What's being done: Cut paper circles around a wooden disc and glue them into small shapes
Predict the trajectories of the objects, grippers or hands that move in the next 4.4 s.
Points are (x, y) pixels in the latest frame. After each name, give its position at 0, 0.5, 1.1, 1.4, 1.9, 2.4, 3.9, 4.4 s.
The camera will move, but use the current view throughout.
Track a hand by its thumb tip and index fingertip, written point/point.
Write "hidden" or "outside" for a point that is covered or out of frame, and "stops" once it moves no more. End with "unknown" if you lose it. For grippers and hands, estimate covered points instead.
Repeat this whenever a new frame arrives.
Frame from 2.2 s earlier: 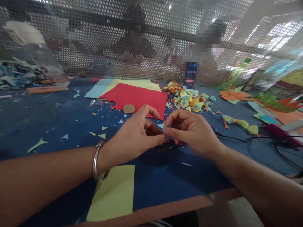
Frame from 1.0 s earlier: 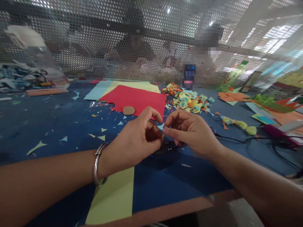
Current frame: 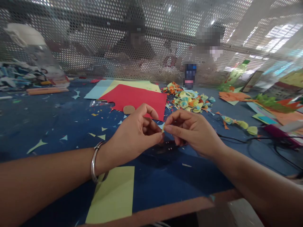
left hand: (165, 136)/(156, 120) (167, 135)/(158, 120) (169, 137)/(159, 121) (167, 139)/(159, 122) (169, 141)/(158, 123) (166, 140)/(159, 123) stops

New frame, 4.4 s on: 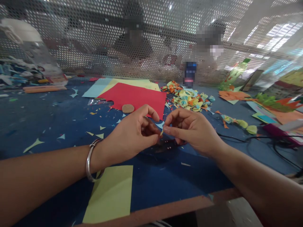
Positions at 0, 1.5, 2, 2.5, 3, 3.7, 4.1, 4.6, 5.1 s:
small yellow paper strip: (162, 132) (148, 105) (144, 102) (151, 113) (155, 128) (153, 134) stops
thin blue stick: hidden hidden hidden (166, 120) (168, 125) (168, 130) (167, 130) stops
left hand: (163, 138)/(158, 123) (152, 110)/(147, 105) (148, 106)/(145, 102) (155, 117)/(152, 115) (161, 119)/(157, 126) (162, 126)/(157, 132) (161, 124)/(160, 127) (161, 127)/(162, 126) (160, 130)/(161, 126)
right hand: (161, 132)/(167, 126) (174, 169)/(176, 165) (183, 159)/(183, 160) (187, 132)/(189, 132) (184, 134)/(185, 134) (184, 137)/(185, 137) (182, 136)/(177, 136) (178, 137)/(179, 139) (176, 136)/(180, 139)

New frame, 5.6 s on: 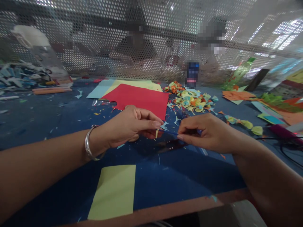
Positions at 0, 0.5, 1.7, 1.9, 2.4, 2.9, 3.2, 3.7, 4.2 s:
small yellow paper strip: (157, 133) (155, 135) (156, 126) (157, 126) (158, 123) (156, 123) (151, 115) (154, 115) (165, 128)
thin blue stick: (170, 133) (169, 133) (167, 128) (167, 127) (168, 125) (167, 126) hidden hidden hidden
left hand: (163, 125)/(162, 127) (161, 131)/(164, 125) (160, 131)/(156, 118) (160, 129)/(154, 117) (158, 124)/(151, 112) (159, 125)/(152, 112) (154, 118)/(149, 110) (156, 115)/(152, 111) (166, 129)/(162, 122)
right hand: (180, 137)/(183, 142) (178, 138)/(182, 141) (178, 132)/(182, 137) (179, 131)/(182, 136) (179, 130)/(182, 135) (177, 130)/(181, 135) (179, 128)/(183, 133) (177, 132)/(188, 138) (170, 131)/(167, 129)

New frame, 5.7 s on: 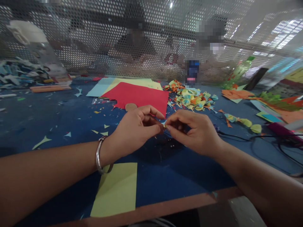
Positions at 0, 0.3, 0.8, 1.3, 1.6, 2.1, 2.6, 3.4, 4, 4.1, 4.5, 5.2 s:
small red and light-blue folded paper shape: hidden hidden hidden (148, 125) (150, 122) (163, 120) (163, 119) (165, 119) (165, 117) (165, 118) (164, 118) (165, 122)
left hand: (166, 128)/(163, 120) (167, 124)/(162, 117) (162, 121)/(159, 110) (147, 129)/(153, 123) (148, 123)/(152, 123) (160, 123)/(164, 121) (156, 123)/(166, 117) (164, 127)/(169, 112) (163, 126)/(166, 108) (165, 128)/(166, 109) (163, 124)/(164, 105) (161, 121)/(164, 109)
right hand: (169, 127)/(168, 129) (170, 126)/(169, 128) (169, 125)/(167, 126) (169, 127)/(167, 127) (169, 123)/(168, 125) (165, 124)/(168, 127) (163, 126)/(166, 125) (164, 125)/(168, 127) (165, 124)/(167, 126) (165, 125)/(168, 127) (164, 124)/(169, 127) (169, 126)/(166, 127)

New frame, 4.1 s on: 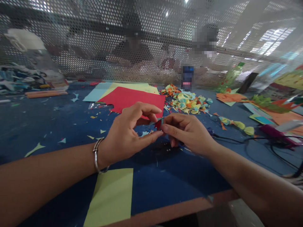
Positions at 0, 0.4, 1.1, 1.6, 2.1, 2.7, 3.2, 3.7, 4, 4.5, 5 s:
small red and light-blue folded paper shape: (160, 124) (159, 123) (160, 127) (161, 127) (157, 135) (160, 132) (160, 134) (157, 135) stops
left hand: (159, 133)/(160, 115) (158, 129)/(158, 111) (156, 126)/(159, 115) (162, 132)/(159, 130) (153, 113)/(146, 122) (163, 140)/(160, 129) (161, 135)/(161, 131) (157, 133)/(156, 132) (161, 138)/(157, 133) (157, 137)/(156, 135) (155, 135)/(156, 136)
right hand: (160, 130)/(163, 132) (159, 129)/(164, 132) (165, 131)/(162, 132) (165, 133)/(164, 137) (164, 136)/(161, 140) (164, 134)/(164, 138) (165, 136)/(163, 139) stops

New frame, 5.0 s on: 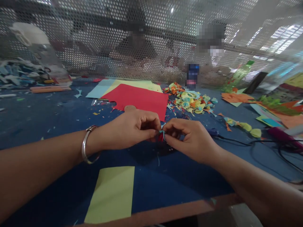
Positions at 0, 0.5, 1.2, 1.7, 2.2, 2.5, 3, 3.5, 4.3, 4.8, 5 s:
small red and light-blue folded paper shape: (161, 135) (161, 136) (157, 151) (161, 143) (166, 132) (165, 132) (166, 133) (166, 134) (166, 131) (165, 133) (165, 133)
left hand: (158, 134)/(159, 135) (160, 134)/(158, 133) (160, 146)/(156, 146) (164, 126)/(163, 124) (167, 139)/(163, 121) (168, 138)/(163, 120) (167, 140)/(164, 120) (167, 136)/(163, 119) (168, 134)/(163, 126) (168, 137)/(162, 124) (167, 137)/(163, 123)
right hand: (167, 137)/(165, 139) (167, 136)/(164, 139) (165, 150)/(157, 147) (168, 144)/(159, 141) (169, 137)/(164, 134) (170, 138)/(164, 135) (170, 138)/(164, 135) (170, 138)/(164, 135) (171, 135)/(168, 135) (170, 136)/(164, 135) (170, 137)/(163, 135)

